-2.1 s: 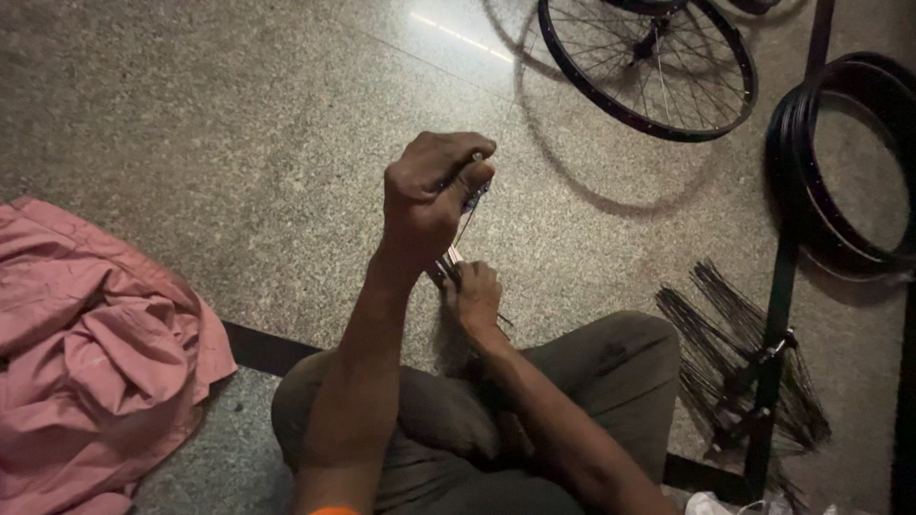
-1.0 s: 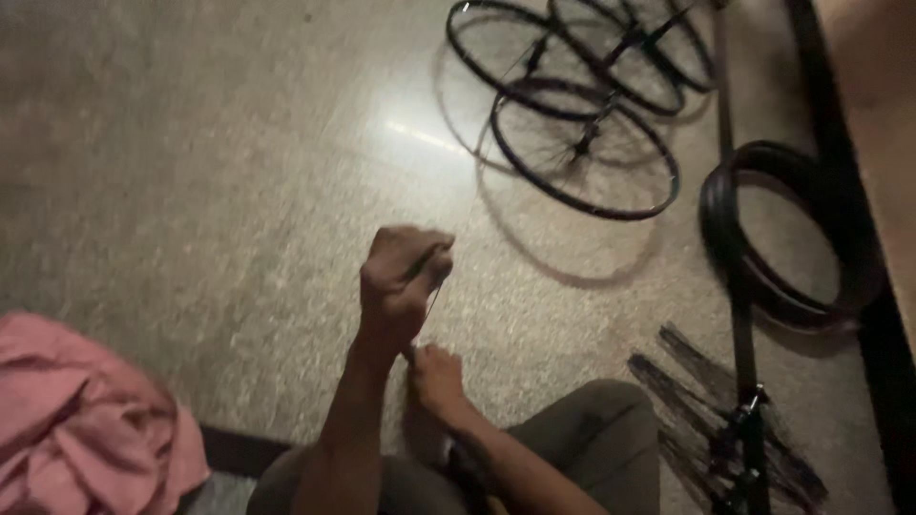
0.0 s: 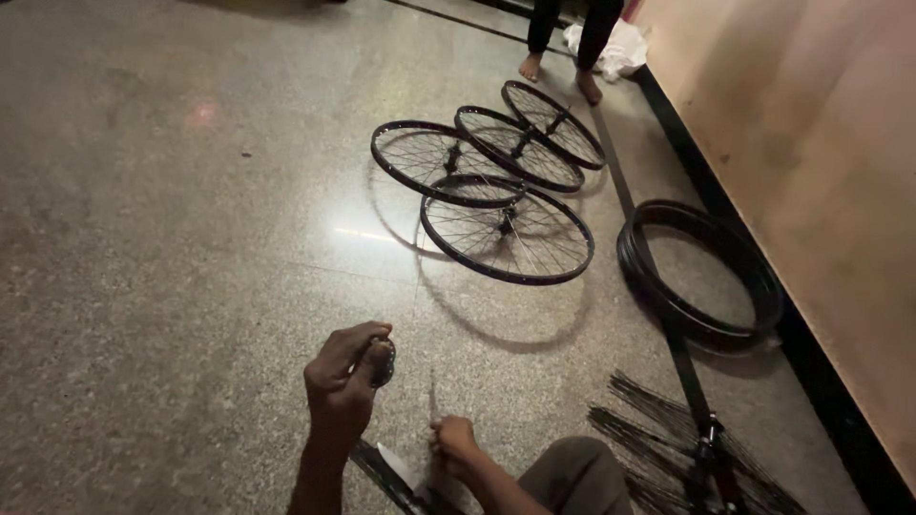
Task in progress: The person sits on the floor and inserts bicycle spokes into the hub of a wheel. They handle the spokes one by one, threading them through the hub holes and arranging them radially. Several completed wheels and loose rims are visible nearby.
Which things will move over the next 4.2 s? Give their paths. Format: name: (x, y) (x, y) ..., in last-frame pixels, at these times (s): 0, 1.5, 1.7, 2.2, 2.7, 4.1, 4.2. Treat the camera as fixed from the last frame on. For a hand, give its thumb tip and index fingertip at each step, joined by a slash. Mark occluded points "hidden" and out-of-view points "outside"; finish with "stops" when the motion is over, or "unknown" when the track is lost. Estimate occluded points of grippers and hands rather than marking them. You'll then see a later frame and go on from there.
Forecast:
small bunch of black spokes: (435, 418) (517, 355) (499, 349) (484, 337) (440, 321) stops
right hand: (433, 418)/(429, 425) (491, 353)/(478, 347) (469, 345)/(455, 341) (455, 338)/(442, 334) (422, 322)/(426, 323) (423, 319)/(417, 322) (438, 302)/(427, 300)

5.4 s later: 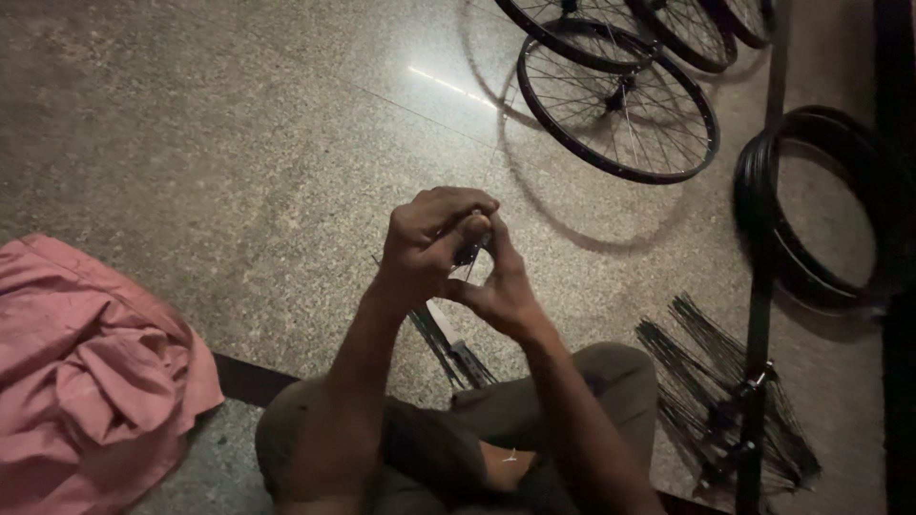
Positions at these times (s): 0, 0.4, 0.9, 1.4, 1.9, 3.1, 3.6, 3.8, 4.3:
black wheel hub with spokes: (469, 243) (491, 261) (513, 292) (520, 281) (580, 265) (542, 279) (476, 247) (452, 214) (426, 241)
left hand: (484, 221)/(490, 203) (512, 240)/(518, 223) (543, 275)/(555, 259) (526, 335)/(524, 256) (496, 249)/(493, 236) (525, 204)/(524, 176) (471, 197)/(475, 195) (441, 177)/(421, 184) (352, 209)/(365, 206)
right hand: (435, 286)/(472, 209) (454, 290)/(475, 239) (474, 303)/(489, 269) (523, 328)/(525, 274) (644, 323)/(627, 268) (580, 176)/(549, 191) (494, 188)/(486, 152) (559, 191)/(571, 162) (450, 330)/(457, 314)

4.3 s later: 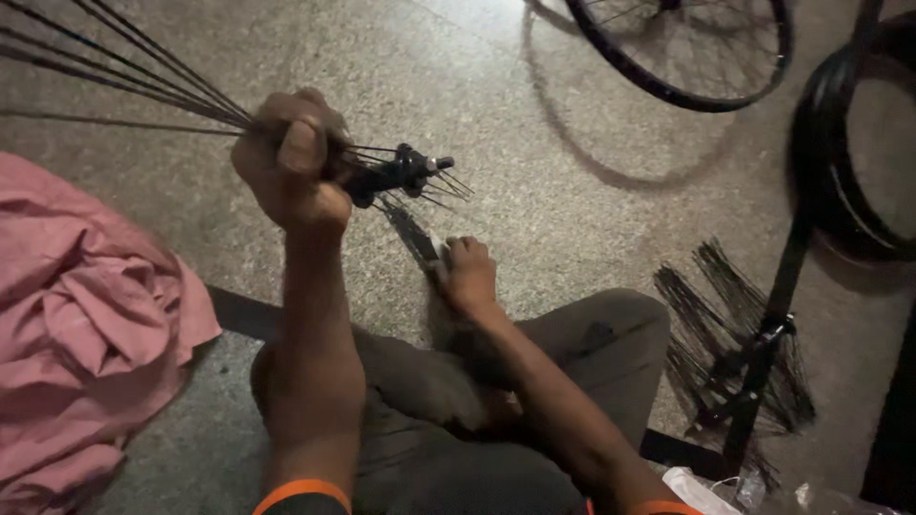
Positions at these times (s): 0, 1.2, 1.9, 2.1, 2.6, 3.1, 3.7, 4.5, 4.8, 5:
black wheel hub with spokes: (389, 175) (411, 214) (484, 262) (509, 290) (563, 376) (567, 387) (535, 327) (459, 232) (458, 230) (456, 225)
bunch of black spokes: hidden (442, 274) (581, 274) (610, 278) (802, 490) (771, 459) (681, 344) (614, 246) (616, 234) (611, 220)
knife with dark handle: (451, 265) (511, 294) stops
left hand: (296, 128)/(321, 126) (244, 154)/(308, 182) (384, 162)/(414, 189) (439, 206)/(459, 222) (470, 302)/(486, 312) (477, 302)/(493, 315) (439, 180)/(467, 220) (378, 92)/(392, 130) (372, 94)/(387, 133) (365, 90)/(379, 132)
right hand: (442, 263)/(451, 248) (443, 260)/(444, 251) (576, 272)/(572, 265) (608, 280)/(603, 279) outside/(792, 466) (767, 469)/(751, 431) (631, 334)/(634, 319) (584, 230)/(574, 216) (596, 228)/(582, 213) (596, 217)/(582, 202)

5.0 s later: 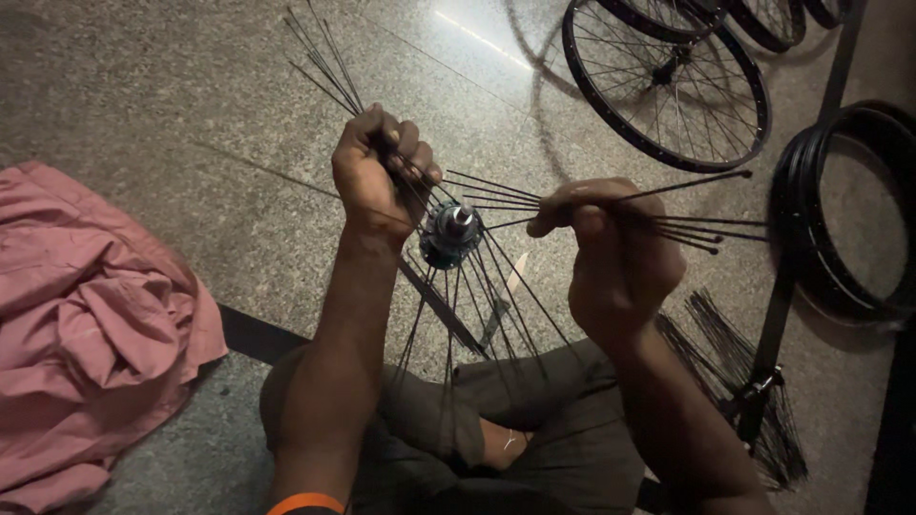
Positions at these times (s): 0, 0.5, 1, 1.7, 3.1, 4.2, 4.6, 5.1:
black wheel hub with spokes: (451, 233) (451, 234) (462, 223) (468, 226) (469, 228) (465, 197) stops
bunch of black spokes: (604, 213) (591, 207) (682, 253) (602, 214) (576, 210) (621, 230) (613, 233) (577, 207)
left hand: (370, 104)/(381, 142) (370, 107)/(379, 143) (352, 111)/(374, 143) (360, 111)/(382, 141) (365, 112)/(384, 144) (315, 148)/(360, 166) (314, 152)/(354, 169) (309, 149)/(352, 165)
right hand: (591, 211)/(578, 197) (542, 194)/(532, 191) (705, 257)/(655, 241) (551, 217)/(537, 219) (537, 214)/(530, 211) (626, 228)/(603, 217) (619, 234)/(598, 220) (563, 201)/(546, 193)

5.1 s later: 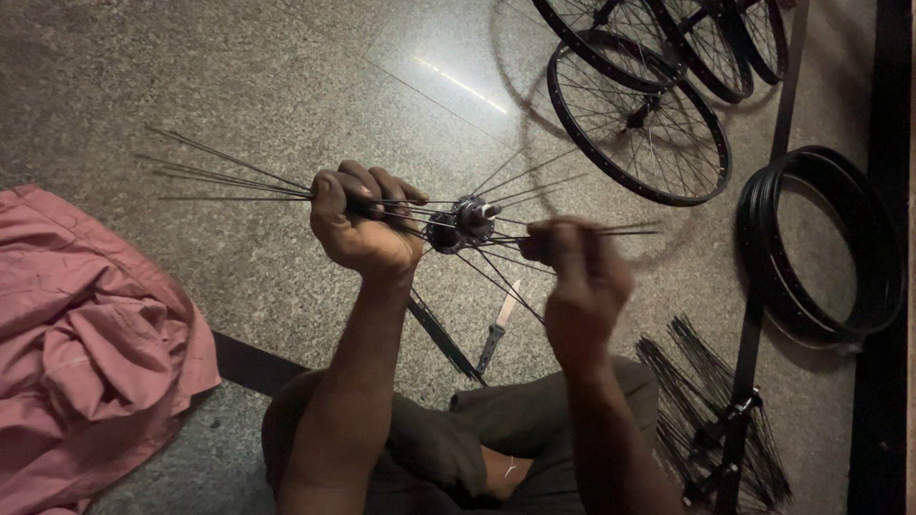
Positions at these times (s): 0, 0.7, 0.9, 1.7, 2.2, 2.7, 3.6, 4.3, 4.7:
black wheel hub with spokes: (461, 225) (453, 223) (436, 229) (412, 217) (421, 226) (455, 230) (452, 230) (451, 237) (456, 245)
bunch of black spokes: hidden hidden hidden (489, 298) (589, 291) (691, 304) (553, 313) (555, 306) (543, 284)
left hand: (319, 179)/(358, 195) (331, 179)/(359, 194) (379, 193)/(394, 199) (240, 173)/(292, 188) (250, 180)/(297, 198) (333, 168)/(362, 193) (313, 180)/(350, 199) (322, 186)/(357, 202) (334, 192)/(369, 208)
right hand: (557, 230)/(541, 223) (564, 289)/(562, 275) (476, 327)/(479, 312) (483, 301)/(480, 305) (573, 298)/(563, 292) (704, 295)/(693, 295) (525, 309)/(514, 294) (514, 299)/(501, 292) (485, 292)/(487, 301)

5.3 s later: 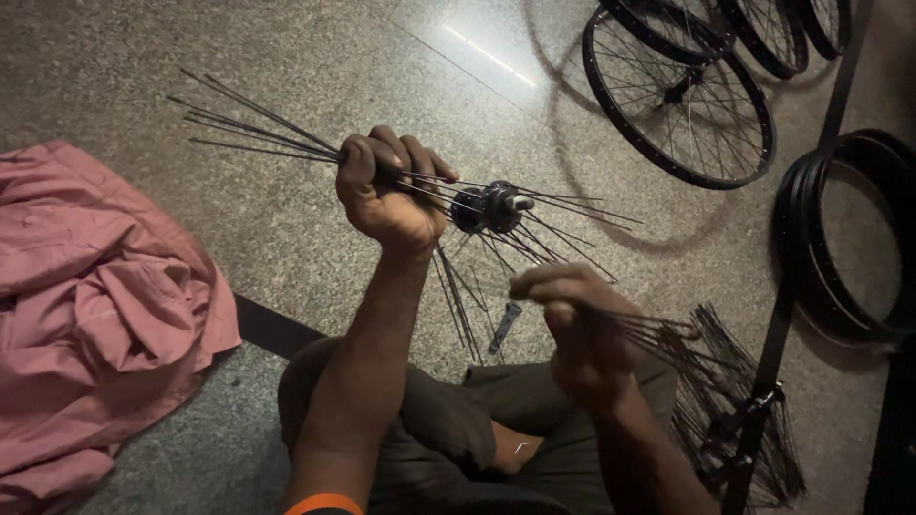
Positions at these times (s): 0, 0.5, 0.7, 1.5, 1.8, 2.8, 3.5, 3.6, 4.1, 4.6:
black wheel hub with spokes: (487, 207) (486, 212) (486, 212) (475, 206) (472, 203) (482, 233) stops
bunch of black spokes: (608, 316) (602, 322) (593, 311) (594, 265) (577, 234) (748, 290) (618, 268) (608, 263) (568, 261) (608, 240)
left hand: (353, 145)/(390, 166) (338, 159)/(377, 179) (322, 147)/(369, 170) (310, 150)/(359, 170) (307, 146)/(353, 168) (366, 132)/(402, 163) (376, 140)/(410, 171) (378, 137)/(410, 171) (384, 139)/(409, 171) (370, 134)/(404, 166)
right hand: (561, 307)/(537, 296) (572, 306)/(548, 294) (557, 304)/(535, 286) (546, 253)/(528, 253) (534, 233)/(509, 240) (814, 325)/(767, 279) (594, 258)/(577, 242) (583, 250)/(569, 234) (509, 249)/(512, 234) (553, 228)/(556, 222)

